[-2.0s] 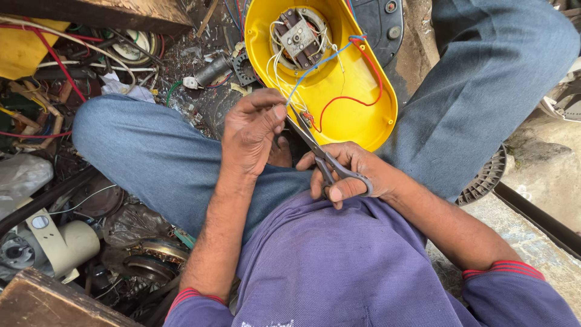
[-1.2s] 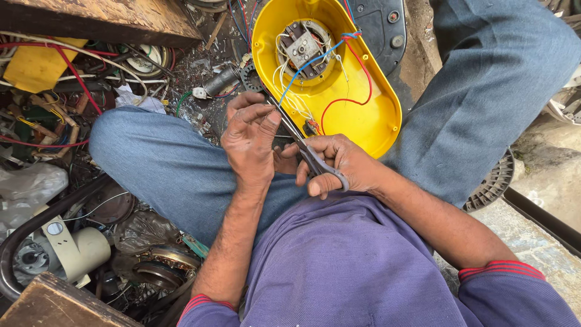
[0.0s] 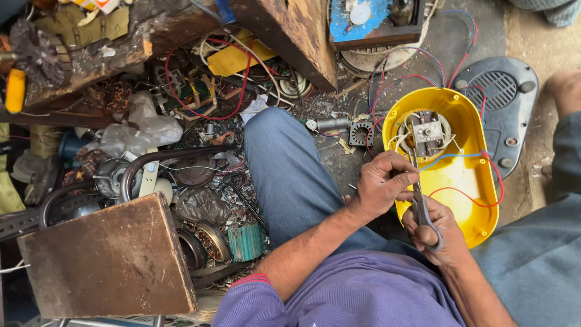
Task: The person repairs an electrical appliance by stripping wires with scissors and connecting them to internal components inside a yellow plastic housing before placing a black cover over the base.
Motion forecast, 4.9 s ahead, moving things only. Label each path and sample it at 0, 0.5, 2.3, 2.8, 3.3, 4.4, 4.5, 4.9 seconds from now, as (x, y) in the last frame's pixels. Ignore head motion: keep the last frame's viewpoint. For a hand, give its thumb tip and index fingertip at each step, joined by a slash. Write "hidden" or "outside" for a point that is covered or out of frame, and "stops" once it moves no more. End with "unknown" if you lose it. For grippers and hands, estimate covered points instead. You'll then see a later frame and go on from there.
blue wire: (449, 156) (451, 154) (526, 224) (526, 224) (526, 224) (511, 190) (517, 184) (508, 181)
left hand: (416, 176)/(413, 176) (413, 174)/(413, 169) (387, 196)/(384, 170) (419, 224)/(431, 208) (346, 168)/(343, 167) (521, 199)/(548, 179) (524, 192)/(542, 180) (501, 179)/(514, 171)
right hand: (426, 232)/(399, 196) (441, 235)/(399, 192) (388, 242)/(417, 211) (386, 239)/(397, 217) (441, 226)/(460, 209) (537, 199)/(540, 191) (540, 195)/(544, 188) (547, 192)/(543, 194)

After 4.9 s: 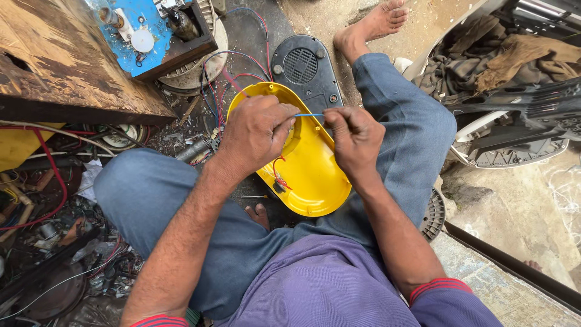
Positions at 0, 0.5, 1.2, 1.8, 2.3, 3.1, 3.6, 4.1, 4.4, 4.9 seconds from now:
blue wire: (309, 114) (293, 122) (294, 121) (287, 125) (264, 98) (268, 94) (265, 93) (257, 91) (250, 90) (268, 87)
black oval vented base cover: (307, 80) (307, 80) (307, 80) (307, 80) (307, 80) (307, 80) (307, 80) (299, 71) (309, 51) (359, 75)
left hand: (293, 121)/(296, 110) (305, 121)/(304, 115) (306, 121)/(304, 115) (302, 124)/(299, 119) (308, 129)/(305, 123) (307, 130)/(302, 125) (301, 124)/(298, 119) (279, 116)/(275, 108) (276, 112)/(273, 105) (292, 103)/(289, 97)
right hand: (328, 112)/(327, 114) (345, 109)/(340, 125) (330, 120)/(334, 126) (331, 128)/(336, 132) (323, 131)/(323, 133) (326, 130)/(327, 134) (344, 108)/(342, 119) (320, 91)/(335, 89) (334, 56)/(335, 62) (394, 52)/(378, 72)

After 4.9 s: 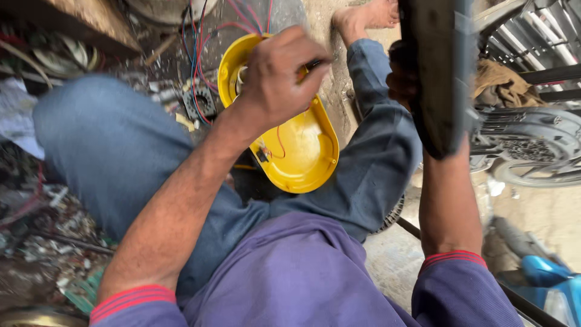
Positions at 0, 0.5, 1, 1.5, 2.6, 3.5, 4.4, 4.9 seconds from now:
blue wire: (291, 41) (303, 51) hidden hidden hidden hidden hidden hidden
black oval vented base cover: (438, 55) (446, 111) (449, 124) (443, 132) (455, 133) (451, 134) (445, 130) (459, 134)
left hand: (326, 67)/(325, 60) (356, 90)/(366, 84) (362, 93)/(370, 88) (366, 100)/(372, 89) (351, 82)/(366, 88) (351, 92)/(365, 91) (351, 90)/(378, 83) (368, 100)/(381, 90)
right hand: (430, 45)/(406, 61) (444, 70)/(397, 93) (441, 76)/(408, 98) (435, 86)/(399, 102) (449, 80)/(418, 99) (430, 99)/(411, 117) (444, 93)/(414, 115) (431, 90)/(399, 108)

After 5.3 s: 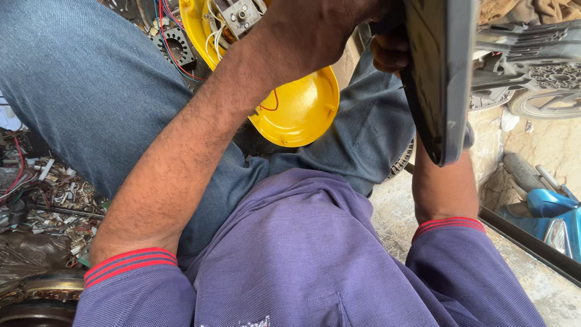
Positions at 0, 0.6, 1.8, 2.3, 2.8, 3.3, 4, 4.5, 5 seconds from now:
black oval vented base cover: (440, 50) (412, 52) (301, 150) (301, 150) (301, 150) (301, 150) (301, 150) (319, 146) (385, 79)
right hand: (445, 23)/(399, 43) (424, 56)/(400, 37) (311, 51)/(319, 26) (319, 54)/(325, 40) (318, 49)/(333, 28) (337, 49)/(348, 36) (327, 91)/(339, 68) (337, 112)/(354, 104) (415, 60)/(386, 81)

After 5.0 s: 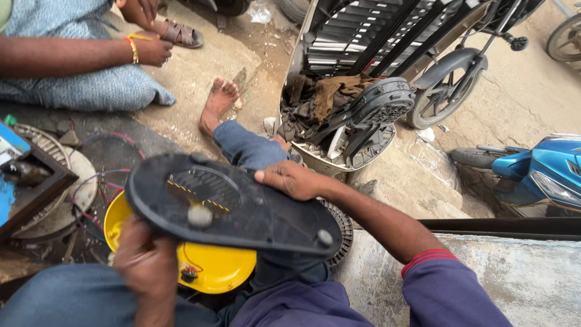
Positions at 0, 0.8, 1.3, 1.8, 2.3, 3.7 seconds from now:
blue wire: (145, 216) (172, 208) (170, 205) (171, 206) (173, 207) (169, 212)
black oval vented base cover: (234, 207) (257, 186) (248, 187) (256, 184) (254, 186) (249, 188)
left hand: (168, 226)/(160, 214) (223, 202)/(222, 197) (225, 202)/(224, 197) (224, 202)/(225, 198) (217, 201)/(227, 192) (220, 201)/(219, 199)
right hand: (259, 177)/(261, 193) (249, 174)/(249, 178) (252, 179)/(243, 168) (253, 171)/(250, 173) (249, 171)/(248, 174) (247, 169)/(246, 175)

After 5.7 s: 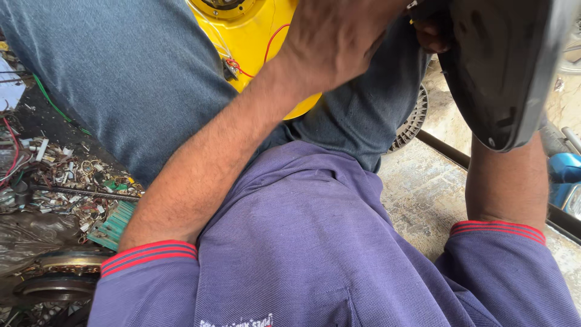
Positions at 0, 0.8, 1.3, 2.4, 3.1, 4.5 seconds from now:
black oval vented base cover: (504, 45) (484, 49) (464, 52) (465, 49) (479, 51) (485, 49)
left hand: (381, 24)/outside (407, 15)/(405, 19) (395, 18)/(400, 29) (400, 19)/(398, 27) (400, 37)/(398, 28) (403, 12)/(401, 2)
right hand: (487, 22)/(452, 38) outside/(428, 20) outside/(417, 19) (446, 1)/(422, 11) outside/(424, 26) (470, 0)/(426, 27)

